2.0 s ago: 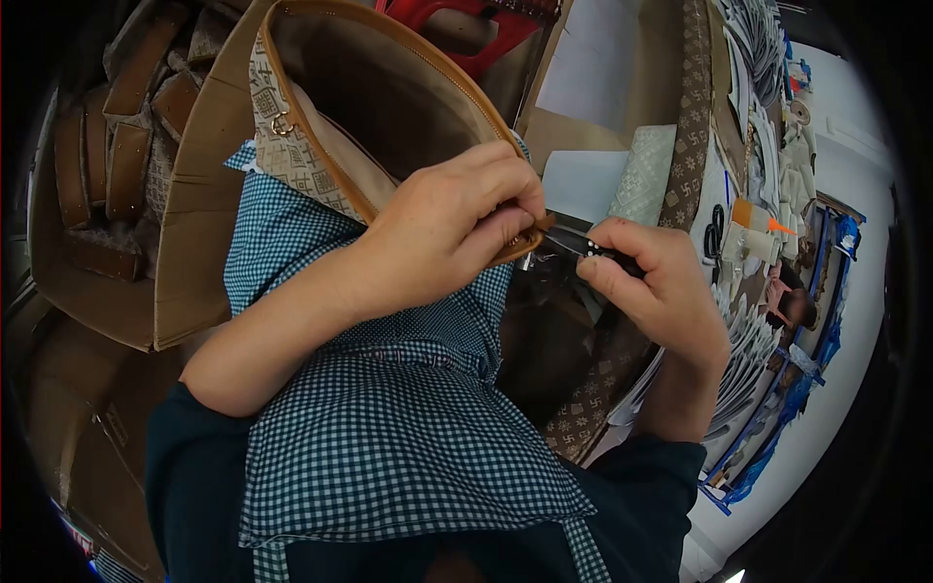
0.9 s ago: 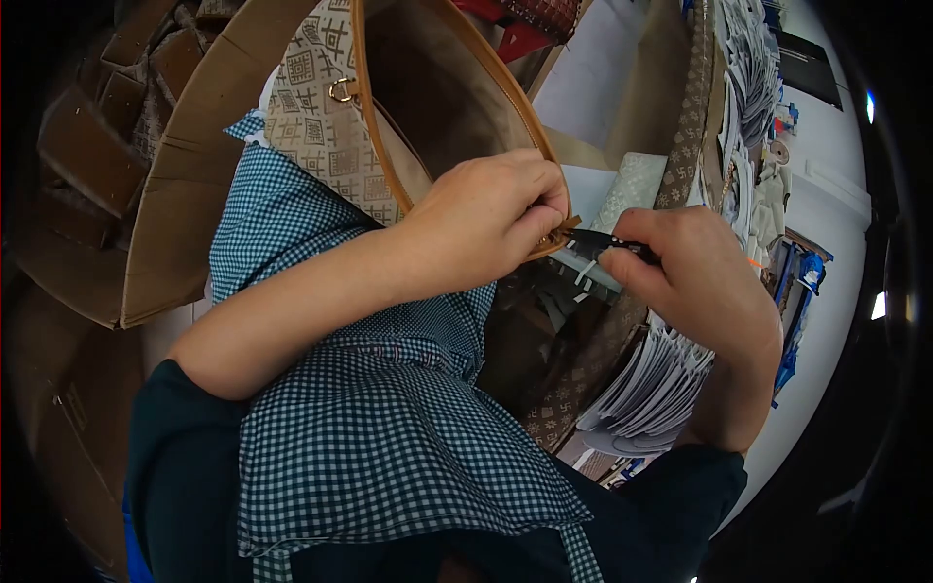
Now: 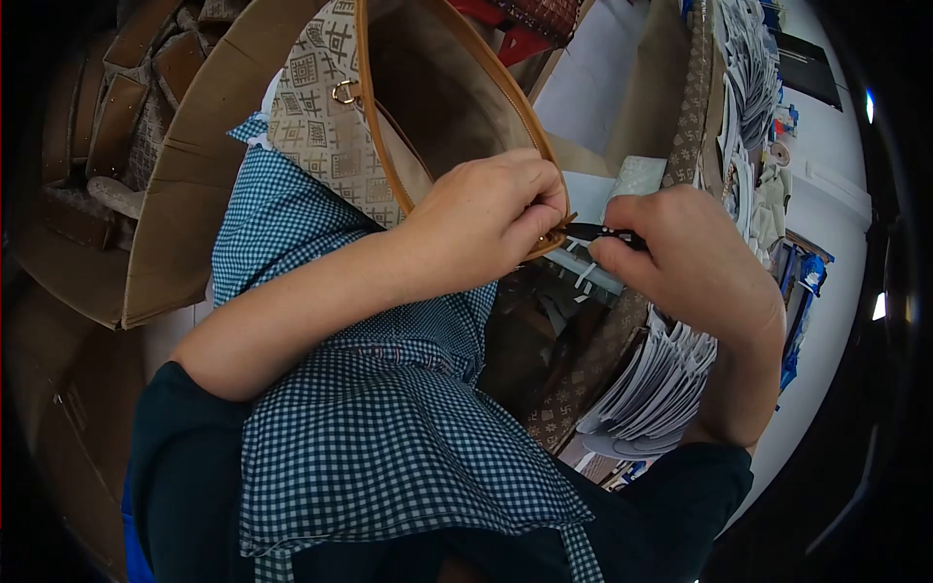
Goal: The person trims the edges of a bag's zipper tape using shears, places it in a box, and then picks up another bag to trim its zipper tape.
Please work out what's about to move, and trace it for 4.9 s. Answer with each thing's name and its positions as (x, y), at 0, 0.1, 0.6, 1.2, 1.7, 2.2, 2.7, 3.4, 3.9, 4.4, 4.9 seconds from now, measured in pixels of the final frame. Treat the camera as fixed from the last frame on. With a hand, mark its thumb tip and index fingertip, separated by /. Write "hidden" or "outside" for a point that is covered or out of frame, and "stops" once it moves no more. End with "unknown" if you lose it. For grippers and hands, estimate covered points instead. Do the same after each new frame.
black thread snips: (602, 233) (601, 231) (601, 235) (608, 242) (589, 239) (629, 215) (672, 236) hidden hidden hidden (484, 200)
beige patterned bag with tan trim: (408, 117) (408, 117) (409, 118) (410, 124) (416, 128) (413, 126) (419, 139) hidden hidden hidden hidden
beige patterned bag with tan trim: (117, 197) (117, 197) (117, 197) (117, 197) (117, 197) (117, 197) (117, 197) (117, 197) (117, 197) (126, 195) (82, 240)
left hand: (550, 215)/(541, 213) (549, 215)/(540, 213) (551, 210)/(541, 207) (539, 201)/(535, 194) (536, 200)/(535, 199) (533, 187)/(542, 165) (614, 287)/(635, 263) unknown
right hand: (607, 246)/(628, 244) (607, 245)/(626, 239) (606, 247)/(628, 243) (617, 258)/(636, 257) (602, 238)/(627, 238) (633, 230)/(643, 232) (678, 240)/(653, 240) (608, 253)/(590, 258) (515, 231)/(500, 242) (495, 232)/(490, 244) (482, 211)/(485, 220)

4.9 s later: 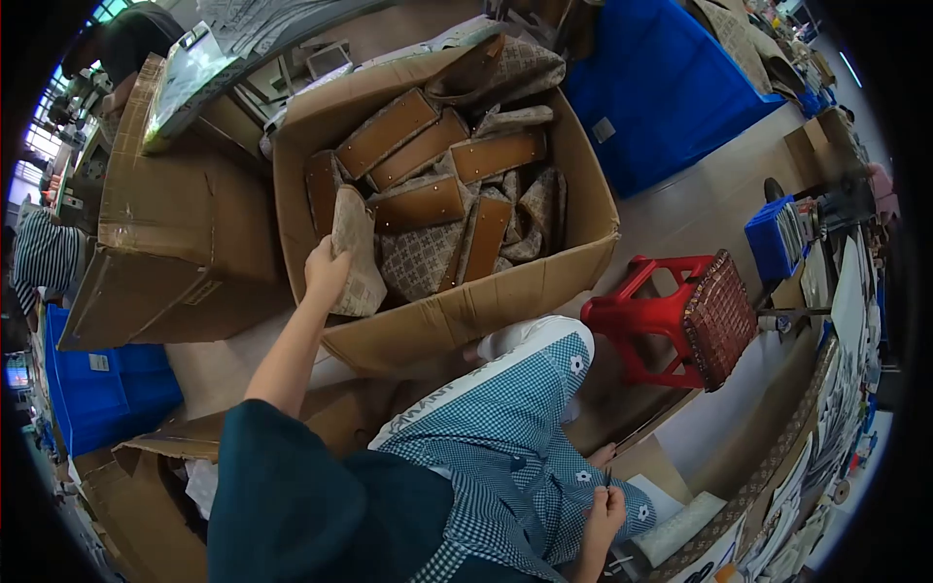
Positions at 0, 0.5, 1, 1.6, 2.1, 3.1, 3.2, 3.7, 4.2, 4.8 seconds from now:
black thread snips: (608, 482) (713, 499) (676, 564) (627, 578) (646, 568) (652, 571) (650, 572) (633, 580) (628, 578) (627, 575)
beige patterned bag with tan trim: (356, 259) (641, 387) (641, 508) (640, 549) (644, 564) (645, 561) stops
left hand: (349, 252)/(342, 241) (535, 414)/(547, 401) (605, 409)/(616, 377) (654, 558)/(664, 545) (650, 558)/(654, 552) (650, 556)/(655, 550) (654, 555)/(656, 548) (632, 566)/(640, 557) (626, 567)/(639, 560) (623, 567)/(640, 562)
right hand: (603, 488)/(599, 493) (710, 493)/(700, 474) (668, 560)/(677, 548) (623, 570)/(636, 566) (639, 570)/(651, 564) (643, 570)/(656, 565) (642, 572)/(654, 566) (630, 582)/(630, 574) outside/(619, 579) (623, 580)/(616, 576)

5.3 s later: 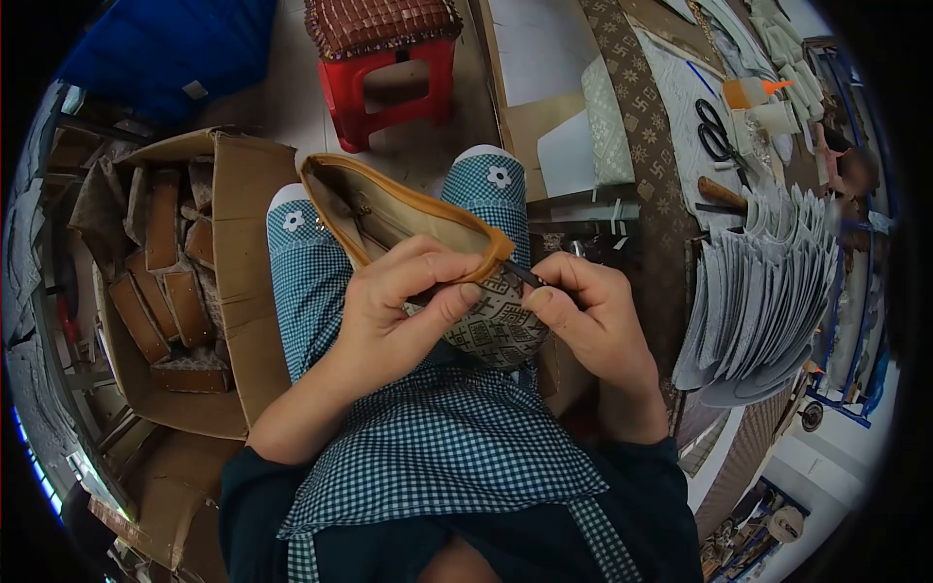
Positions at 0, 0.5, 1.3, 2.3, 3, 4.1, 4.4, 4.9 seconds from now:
black thread snips: (531, 278) (536, 276) (542, 264) (571, 290) (555, 249) (538, 260) (542, 246) (544, 236)
beige patterned bag with tan trim: (440, 270) (421, 274) (392, 252) (396, 255) (385, 248) (372, 244) stops
left hand: (475, 299)/(485, 265) (477, 256)/(497, 217) (484, 287)/(478, 264) (490, 252)/(509, 230) (491, 248)/(496, 243) (463, 275)/(462, 266) (485, 257)/(481, 251) (494, 253)/(488, 247)
right hand: (530, 297)/(525, 297) (536, 294)/(533, 292) (548, 282)/(560, 291) (575, 300)/(586, 319) (564, 268)/(596, 253) (552, 280)/(576, 258) (558, 253)/(589, 234) (560, 233)/(586, 219)

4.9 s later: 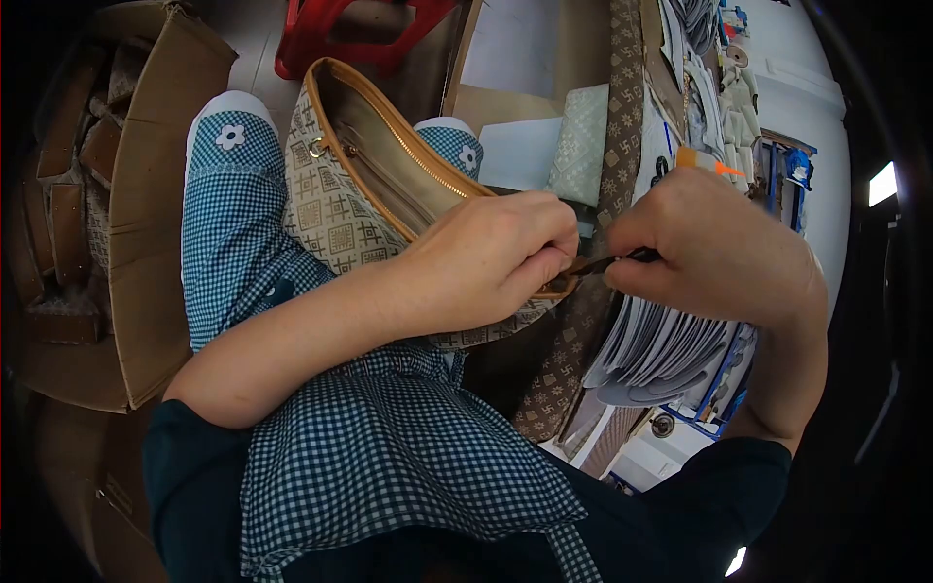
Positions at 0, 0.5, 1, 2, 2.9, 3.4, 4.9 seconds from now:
black thread snips: (608, 262) (605, 259) (603, 239) (578, 254) (585, 253) (535, 326) (571, 203)
beige patterned bag with tan trim: (405, 207) (403, 208) (418, 207) (547, 256) (531, 255) (389, 232) (381, 202)
left hand: (560, 263)/(551, 254) (558, 260)/(549, 251) (541, 235)/(535, 229) (615, 197)/(599, 206) (587, 228)/(565, 221) (491, 345)/(504, 329) (504, 299)/(491, 258)
right hand: (630, 268)/(648, 263) (628, 260)/(653, 266) (620, 250)/(633, 250) (574, 263)/(567, 246) (575, 275)/(566, 254) (487, 315)/(523, 303) (533, 207)/(542, 196)

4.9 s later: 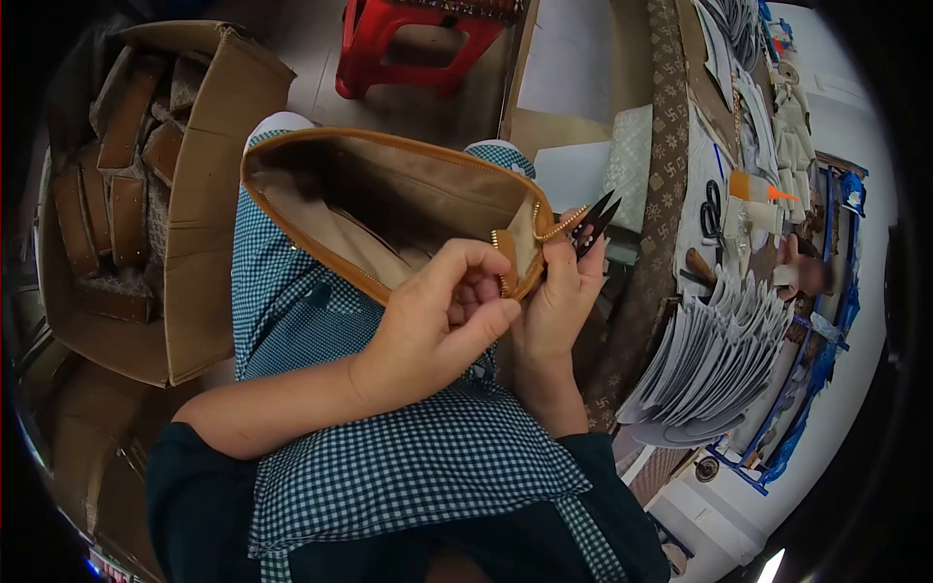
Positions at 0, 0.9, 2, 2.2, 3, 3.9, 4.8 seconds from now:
black thread snips: (593, 224) (580, 233) (535, 279) (537, 280) (535, 289) (523, 311) (587, 223)
beige patterned bag with tan trim: (401, 219) (392, 200) (417, 200) (418, 204) (421, 204) (427, 203) (398, 193)
left hand: (515, 320)/(503, 277) (506, 251)/(496, 260) (495, 293)/(500, 270) (488, 298)/(488, 288) (480, 311)/(476, 306) (485, 295)/(475, 303) (474, 312)/(468, 269)
right hand: (554, 228)/(564, 217) (550, 251)/(547, 234) (556, 300)/(588, 289) (558, 300)/(585, 286) (550, 299)/(589, 289) (536, 297)/(575, 293) (606, 239)/(609, 236)

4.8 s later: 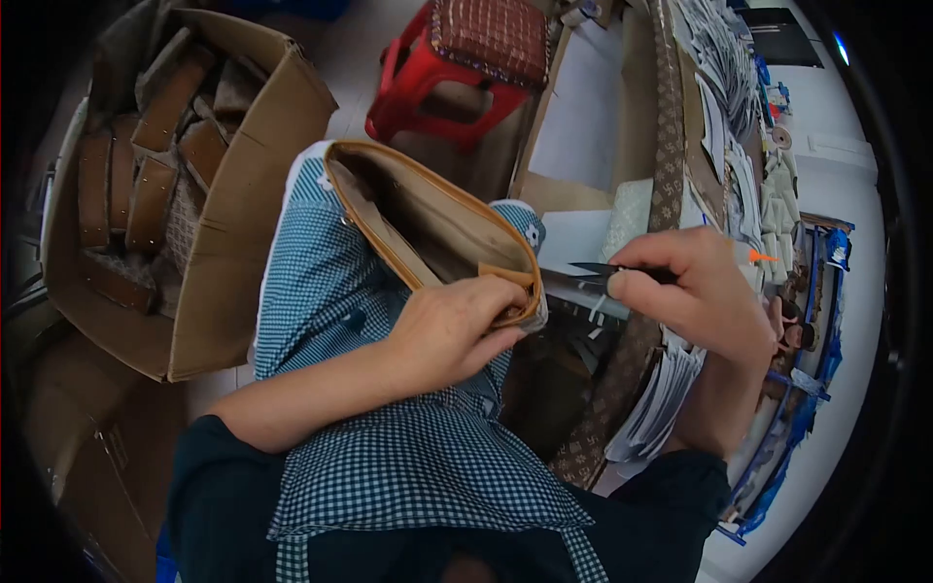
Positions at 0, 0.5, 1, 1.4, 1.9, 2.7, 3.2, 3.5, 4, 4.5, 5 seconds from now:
black thread snips: (612, 271) (639, 295) hidden hidden hidden (461, 280) (506, 184) (642, 157) (618, 245) (589, 321) (612, 313)
beige patterned bag with tan trim: (434, 236) (456, 223) hidden hidden hidden hidden hidden hidden hidden hidden hidden
beige patterned bag with tan trim: (152, 206) (152, 206) (152, 206) (152, 206) (152, 206) (130, 213) (142, 145) (437, 190) (415, 266) (533, 260) (513, 302)
left hand: (516, 336)/(515, 302) (524, 139)/(519, 136) unknown
right hand: (626, 281)/(625, 281) (654, 293)/(636, 295) (592, 281)/(580, 288) (510, 282)/(508, 289) (475, 290)/(482, 292) (460, 283)/(467, 289) (486, 180)/(472, 170) (636, 161)/(626, 131) (574, 260)/(547, 251) (566, 313)/(585, 313) (589, 316)/(579, 301)

